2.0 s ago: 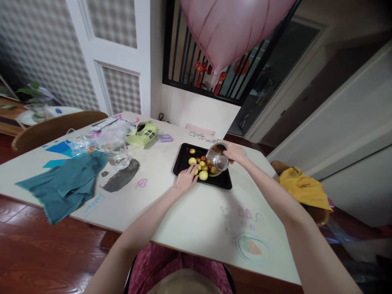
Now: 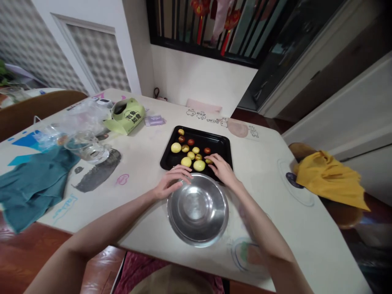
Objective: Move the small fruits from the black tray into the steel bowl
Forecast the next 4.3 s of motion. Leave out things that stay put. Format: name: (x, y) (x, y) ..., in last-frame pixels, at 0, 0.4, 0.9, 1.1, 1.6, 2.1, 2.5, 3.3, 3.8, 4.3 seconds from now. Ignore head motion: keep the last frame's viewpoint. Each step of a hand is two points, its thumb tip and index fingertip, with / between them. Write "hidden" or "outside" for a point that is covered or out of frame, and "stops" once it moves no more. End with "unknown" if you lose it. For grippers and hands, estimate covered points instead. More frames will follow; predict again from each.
green-yellow jujube: (208, 161) (197, 192) (197, 197) (198, 197) (197, 193) stops
red jujube: (207, 151) (207, 151) (207, 151) (207, 151) (207, 151) (207, 151) (207, 151) (206, 157) (210, 166) (189, 195)
left hand: (184, 185)/(191, 185) (185, 186)/(192, 190) (185, 186)/(190, 191) (185, 187)/(190, 191) (186, 188)/(191, 193) (185, 188)/(191, 193) (184, 187)/(191, 192) (184, 187)/(190, 192) (182, 186)/(190, 192) (178, 183)/(186, 190)
right hand: (210, 164)/(203, 158) (199, 196)/(189, 191) (198, 201)/(190, 194) (198, 200)/(192, 197) (197, 197)/(197, 197) (199, 197)/(198, 195) (216, 157)/(210, 151) (207, 162)/(202, 155) (207, 171)/(204, 163) (189, 200)/(186, 196)

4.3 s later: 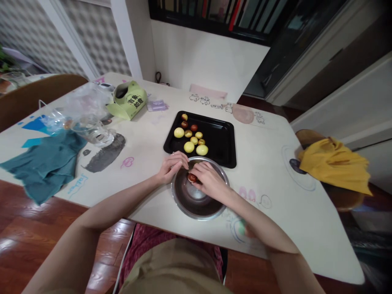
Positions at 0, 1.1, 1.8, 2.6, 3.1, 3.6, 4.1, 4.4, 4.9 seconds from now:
yellow-orange jujube: (184, 117) (184, 117) (185, 118) (197, 135) (207, 182) stops
left hand: (182, 164)/(189, 171) (179, 156)/(187, 160) (181, 119)/(188, 117) (198, 140)/(200, 132) (205, 186)/(212, 182) (206, 184)/(211, 182) (205, 187)/(211, 180) (205, 173)/(209, 167) (198, 166)/(201, 166)
right hand: (192, 181)/(189, 178) (223, 171)/(216, 170) (227, 183)/(217, 179) (228, 184)/(219, 181) (229, 180)/(219, 178) (220, 194)/(213, 192) (221, 194)/(213, 191) (223, 193)/(213, 190) (217, 149)/(208, 146)

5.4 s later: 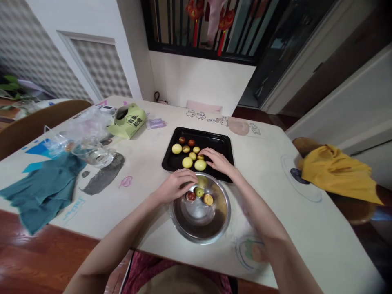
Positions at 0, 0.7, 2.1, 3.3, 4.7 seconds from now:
brown-mottled yellow jujube: (201, 157) (206, 185) (189, 211) stops
yellow jujube: (196, 149) (196, 149) (196, 149) (195, 150) (196, 204)
right hand: (206, 162)/(197, 156) (206, 189)/(203, 181) (192, 216)/(183, 209) (202, 153)/(193, 148) (201, 213)/(192, 207)

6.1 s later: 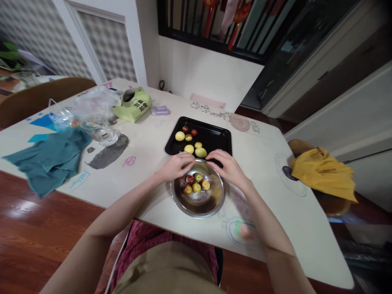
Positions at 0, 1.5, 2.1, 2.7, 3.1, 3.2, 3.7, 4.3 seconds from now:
yellow jujube: (198, 145) (204, 175) (207, 177) stops
brown-speckled yellow jujube: (189, 137) (189, 137) (189, 137) (189, 137) (189, 137) (190, 136) (201, 168) (205, 195)
left hand: (194, 164)/(197, 166) (193, 163)/(196, 165) (192, 162)/(195, 163) (184, 143)/(189, 137) (188, 140)/(192, 136) (188, 141)/(192, 136) (201, 174)/(205, 161) (202, 199)/(211, 194)
right hand: (208, 162)/(205, 161) (206, 178)/(198, 173) (209, 176)/(201, 174) (222, 187)/(211, 184) (224, 184)/(214, 184) (224, 185)/(214, 184) (224, 185)/(213, 184) (228, 185)/(215, 185)

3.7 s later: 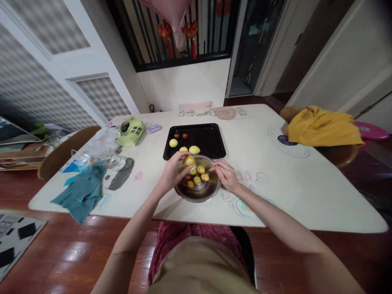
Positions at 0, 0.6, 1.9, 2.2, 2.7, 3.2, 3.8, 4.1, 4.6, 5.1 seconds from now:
brown-speckled yellow jujube: (189, 161) (204, 183) (205, 181) (205, 173) stops
red jujube: (185, 136) (185, 136) (185, 136) (185, 136) (185, 136) (186, 135) (196, 177) (198, 186) (199, 188) (200, 189)
left hand: (192, 166)/(192, 155) (204, 189)/(210, 182) (201, 183)/(205, 180) (198, 181)/(201, 179) (180, 143)/(184, 139) (185, 140)/(190, 137) (196, 181)/(201, 175) (198, 190)/(203, 185) (199, 192)/(203, 187) (179, 140)/(181, 134)
right hand: (217, 169)/(209, 173) (219, 168)/(211, 173) (213, 179)/(208, 182) (210, 182)/(206, 185) (211, 181)/(206, 183) (213, 179)/(208, 181) stops

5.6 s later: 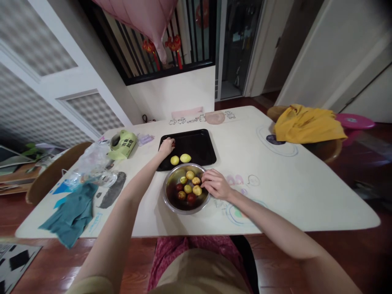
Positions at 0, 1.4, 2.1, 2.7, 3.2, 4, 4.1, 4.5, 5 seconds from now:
dark red mottled jujube: (172, 145) (184, 200) stops
oval yellow lemon: (185, 158) (185, 158) (185, 158) (185, 158) (185, 158) (187, 156) (188, 153) (184, 179) (184, 180)
left hand: (173, 148)/(176, 144) (185, 203)/(187, 197) (184, 184)/(186, 177) (180, 179)/(194, 176) (170, 168)/(177, 169) (167, 168)/(175, 171) stops
right hand: (203, 185)/(201, 189) (204, 184)/(201, 188) (202, 184)/(197, 186) (203, 187)/(194, 184) (188, 157)/(184, 157) (190, 159)/(184, 154) (191, 158)/(183, 152) (190, 183)/(177, 184) (187, 185)/(176, 179)

